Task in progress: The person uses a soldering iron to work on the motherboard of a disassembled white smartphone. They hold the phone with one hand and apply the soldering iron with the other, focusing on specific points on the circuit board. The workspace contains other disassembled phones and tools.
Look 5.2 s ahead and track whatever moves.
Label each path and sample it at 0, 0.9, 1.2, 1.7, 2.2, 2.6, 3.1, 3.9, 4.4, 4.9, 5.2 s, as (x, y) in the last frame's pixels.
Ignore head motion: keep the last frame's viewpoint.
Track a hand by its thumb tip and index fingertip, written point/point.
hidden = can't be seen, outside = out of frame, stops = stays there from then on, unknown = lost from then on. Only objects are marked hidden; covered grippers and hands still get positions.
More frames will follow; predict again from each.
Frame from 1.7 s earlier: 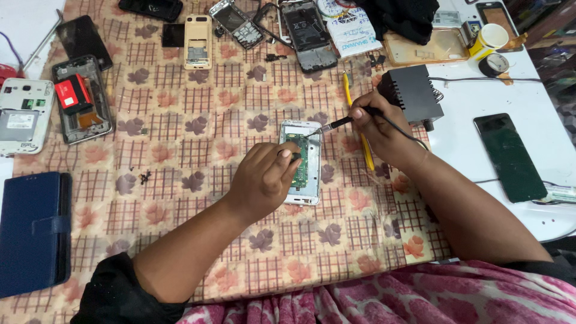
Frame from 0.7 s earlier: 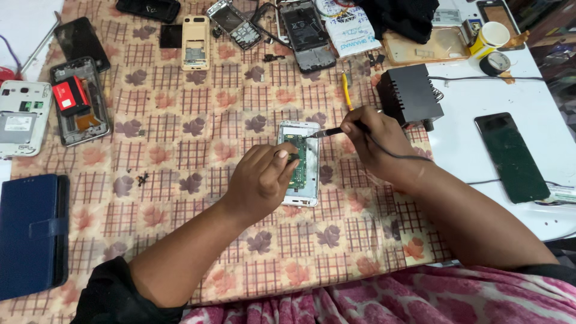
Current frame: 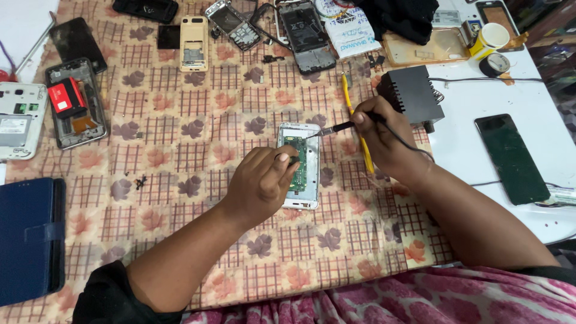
black corded soldering iron: (344, 126) (338, 130) (326, 145) (334, 131) (336, 132) (337, 130) (335, 130) (331, 135) (339, 126) (338, 126) (334, 130)
left hand: (298, 163)/(286, 156) (299, 163)/(287, 155) (297, 162)/(287, 155) (291, 160)/(275, 149) (291, 160)/(279, 152) stops
right hand: (357, 115)/(360, 117) (346, 124)/(352, 121) (335, 156)/(340, 150) (343, 126)/(349, 124) (345, 128)/(350, 127) (346, 125)/(351, 122) (344, 125)/(350, 123) (337, 134)/(342, 129) (349, 115)/(351, 117) (347, 117)/(350, 117) (343, 126)/(348, 124)

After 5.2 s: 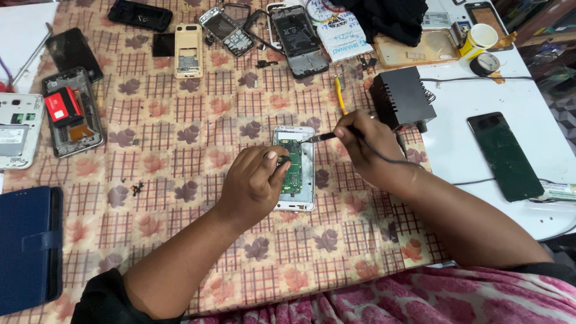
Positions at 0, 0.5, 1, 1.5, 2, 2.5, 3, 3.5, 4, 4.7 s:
right hand: (338, 130)/(343, 129) (334, 139)/(339, 135) (340, 129)/(345, 126) (335, 137)/(340, 133) (341, 125)/(346, 125) (343, 120)/(344, 121) (343, 121)/(345, 122) (333, 136)/(340, 132) (339, 128)/(344, 126) (338, 132)/(344, 129)

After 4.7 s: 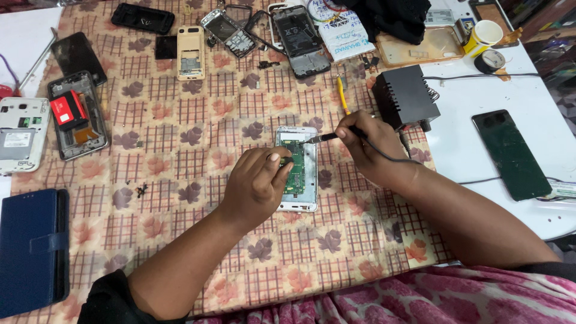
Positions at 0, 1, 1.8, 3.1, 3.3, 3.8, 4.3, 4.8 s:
black corded soldering iron: (331, 136) (332, 139) (329, 141) (326, 149) (324, 152) (330, 146) stops
right hand: (339, 132)/(346, 129) (340, 136)/(347, 134) (336, 140)/(342, 136) (332, 153)/(339, 147) (332, 160)/(336, 156) (338, 146)/(347, 142) stops

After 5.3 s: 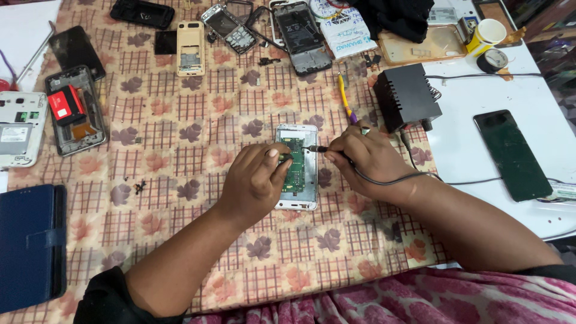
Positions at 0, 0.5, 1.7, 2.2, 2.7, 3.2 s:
black corded soldering iron: (324, 149) (336, 132) (324, 149) (329, 144) (325, 148) (319, 161)
right hand: (333, 156)/(335, 149) (345, 123)/(348, 122) (330, 153)/(338, 148) (336, 141)/(343, 136) (333, 150)/(340, 144) (321, 180)/(331, 173)

